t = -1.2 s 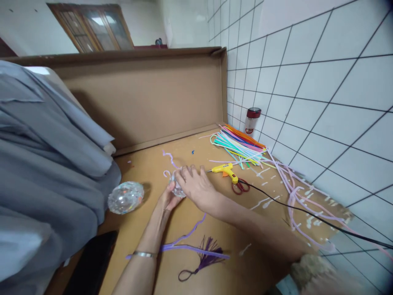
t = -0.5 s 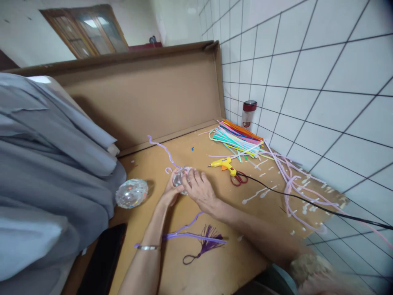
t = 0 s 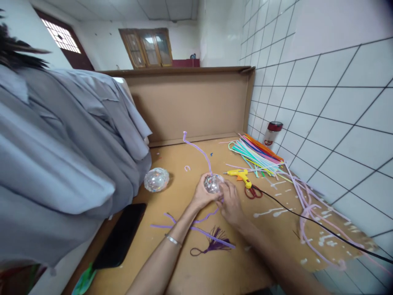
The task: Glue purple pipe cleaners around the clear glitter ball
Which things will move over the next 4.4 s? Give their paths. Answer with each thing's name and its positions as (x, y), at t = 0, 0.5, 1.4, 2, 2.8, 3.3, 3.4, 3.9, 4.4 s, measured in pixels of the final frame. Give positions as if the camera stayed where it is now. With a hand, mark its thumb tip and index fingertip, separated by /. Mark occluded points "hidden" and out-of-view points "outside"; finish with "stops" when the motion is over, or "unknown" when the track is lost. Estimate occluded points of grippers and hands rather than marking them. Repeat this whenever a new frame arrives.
left hand: (221, 195)/(211, 175) (221, 197)/(212, 179) (222, 195)/(213, 178) (221, 195)/(212, 178) (211, 183)/(207, 175) (207, 179)/(207, 175) (208, 178)/(207, 175) (212, 183)/(210, 174) (217, 192)/(211, 176)
right hand: (219, 197)/(217, 183) (218, 200)/(217, 186) (259, 220)/(243, 211) (222, 183)/(224, 173) (213, 195)/(211, 175) (212, 193)/(211, 175) (211, 196)/(211, 174) (209, 199)/(210, 175) (213, 201)/(213, 172)

